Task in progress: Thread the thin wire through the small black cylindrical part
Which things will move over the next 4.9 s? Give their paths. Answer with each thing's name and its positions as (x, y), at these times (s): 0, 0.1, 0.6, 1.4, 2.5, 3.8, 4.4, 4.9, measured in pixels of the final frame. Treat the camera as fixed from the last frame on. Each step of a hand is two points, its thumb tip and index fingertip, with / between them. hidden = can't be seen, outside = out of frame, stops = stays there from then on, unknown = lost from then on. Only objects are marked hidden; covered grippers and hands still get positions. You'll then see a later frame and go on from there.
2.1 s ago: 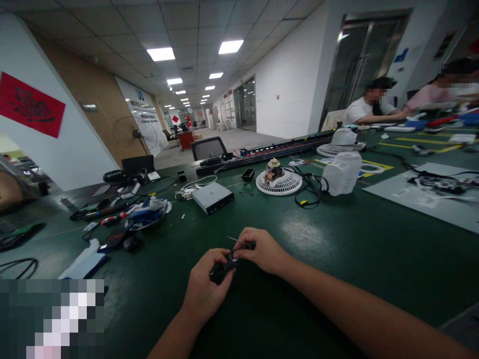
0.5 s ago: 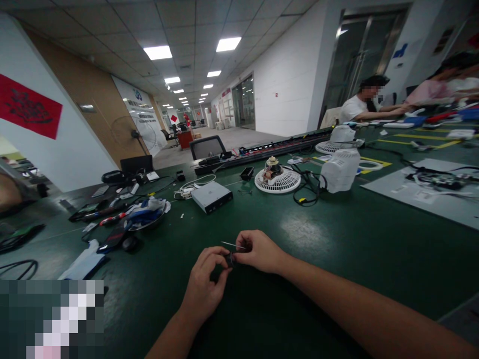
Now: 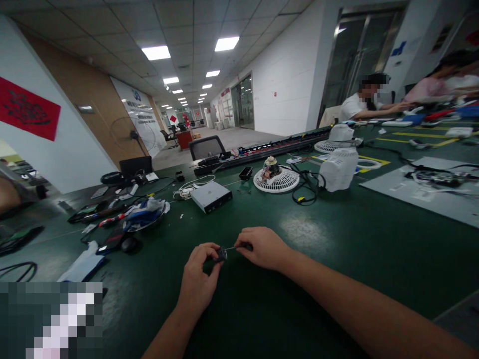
small black cylindrical part: (218, 256) (218, 256) (218, 261) (219, 258) (203, 251) (210, 272) (205, 259) (209, 260)
thin wire-like tool with dark handle: (242, 246) (242, 248) (243, 253) (239, 252) (238, 226) (225, 267) (229, 251) (224, 253)
small round metal cap: (224, 254) (224, 254) (225, 257) hidden (228, 246) (212, 274) (210, 257) hidden
left hand: (217, 261)/(217, 260) (216, 262)/(218, 260) (220, 264)/(223, 261) (222, 260)/(221, 244) (205, 255)/(203, 247) (219, 271)/(219, 273) (213, 256)/(209, 256) (217, 263)/(215, 257)
right hand: (241, 250)/(237, 251) (241, 253)/(237, 255) (243, 259)/(239, 260) (239, 253)/(235, 253) (229, 238)/(234, 235) (216, 276)/(215, 268) (225, 254)/(223, 253) (228, 255)/(222, 253)

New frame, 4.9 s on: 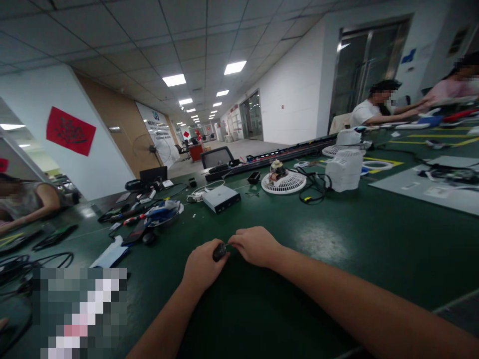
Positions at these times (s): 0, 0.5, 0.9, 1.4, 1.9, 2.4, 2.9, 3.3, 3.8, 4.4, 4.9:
small round metal cap: hidden hidden hidden hidden (235, 267) (232, 255) hidden hidden hidden hidden hidden
right hand: (236, 246)/(231, 246) (231, 254)/(234, 255) (233, 255)/(237, 258) (233, 254)/(231, 254) (233, 250)/(236, 251) (235, 255)/(229, 251) (230, 256)/(227, 252) (233, 248)/(229, 247) (232, 251)/(236, 245) (232, 255)/(232, 250) (234, 249)/(233, 242)

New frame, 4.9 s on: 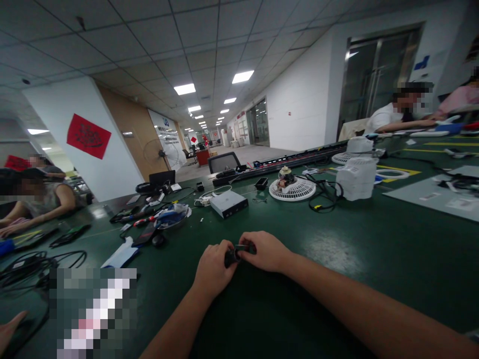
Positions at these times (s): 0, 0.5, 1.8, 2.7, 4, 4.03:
thin wire-like tool with dark handle: (246, 248) (243, 248) (249, 249) (248, 247) (249, 240) (249, 238)
left hand: (234, 260)/(233, 252) (233, 257)/(232, 249) (234, 260)/(234, 245) stops

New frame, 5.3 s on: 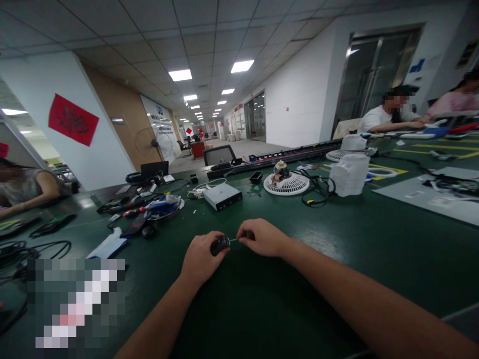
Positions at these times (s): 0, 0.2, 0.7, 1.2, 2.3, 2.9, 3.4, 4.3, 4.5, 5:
small round metal cap: (228, 241) (229, 243) (234, 248) (239, 253) hidden hidden hidden (223, 238) (227, 243) (232, 241)
right hand: (241, 240)/(237, 240) (242, 241)/(238, 241) (244, 248)/(240, 249) (243, 242)/(242, 243) (237, 244)/(239, 239) (232, 245)/(236, 241) (234, 249)/(227, 242) (239, 237)/(236, 237) (239, 242)/(236, 241) (240, 247)/(237, 247)

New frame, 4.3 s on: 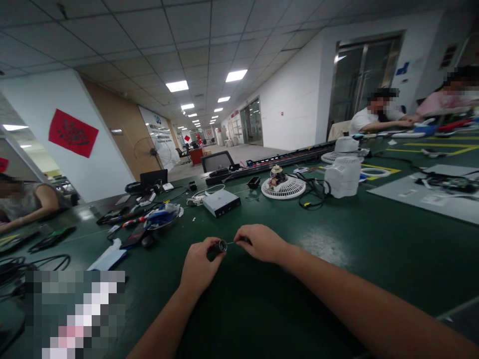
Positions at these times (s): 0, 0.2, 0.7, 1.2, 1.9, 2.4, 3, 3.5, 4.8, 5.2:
small black cylindrical part: (216, 249) (220, 253) (224, 257) (218, 253) (224, 256) (224, 255) (225, 257) (223, 252) (223, 258) (217, 250)
small round metal cap: (223, 245) (228, 250) (232, 247) (237, 244) hidden hidden hidden (230, 248) hidden (223, 246)
left hand: (224, 254)/(223, 243) (225, 256)/(225, 245) (226, 260)/(230, 249) (221, 255)/(223, 246) (227, 259)/(229, 249) (228, 260)/(228, 248) (228, 261)/(228, 250) (228, 258)/(227, 246) (229, 263)/(231, 250) (223, 253)/(219, 241)
right hand: (239, 243)/(236, 243) (238, 248)/(236, 248) (240, 253)/(237, 254) (241, 239)/(245, 240) (236, 250)/(230, 249) (235, 250)/(228, 244) (234, 248)/(233, 244) (232, 250)/(233, 252) (233, 254)/(233, 250) (239, 242)/(237, 242)

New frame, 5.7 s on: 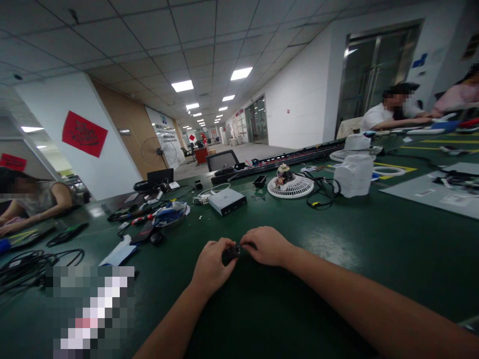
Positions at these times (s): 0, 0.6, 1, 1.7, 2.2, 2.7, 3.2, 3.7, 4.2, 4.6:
small black cylindrical part: (231, 254) (228, 253) (223, 250) (220, 249) (223, 250) (227, 250) stops
thin wire-like tool with dark handle: (245, 246) (245, 249) (247, 239) (237, 252) (241, 245) (245, 238) (241, 247) (243, 245) stops
left hand: (232, 259)/(234, 246) (230, 257)/(233, 246) (227, 254)/(225, 241) (223, 252)/(221, 238) (228, 254)/(227, 245) (235, 258)/(234, 244) (232, 255)/(234, 245) (236, 259)/(235, 248) (237, 259)/(237, 248) (235, 254)/(238, 240)
right hand: (245, 249)/(240, 250) (241, 255)/(237, 253) (241, 247)/(243, 244) (234, 257)/(228, 248) (238, 250)/(237, 248) (237, 248)/(237, 247) (239, 250)/(236, 247) (238, 250)/(238, 250) (237, 248)/(237, 248) (236, 247)/(236, 246)

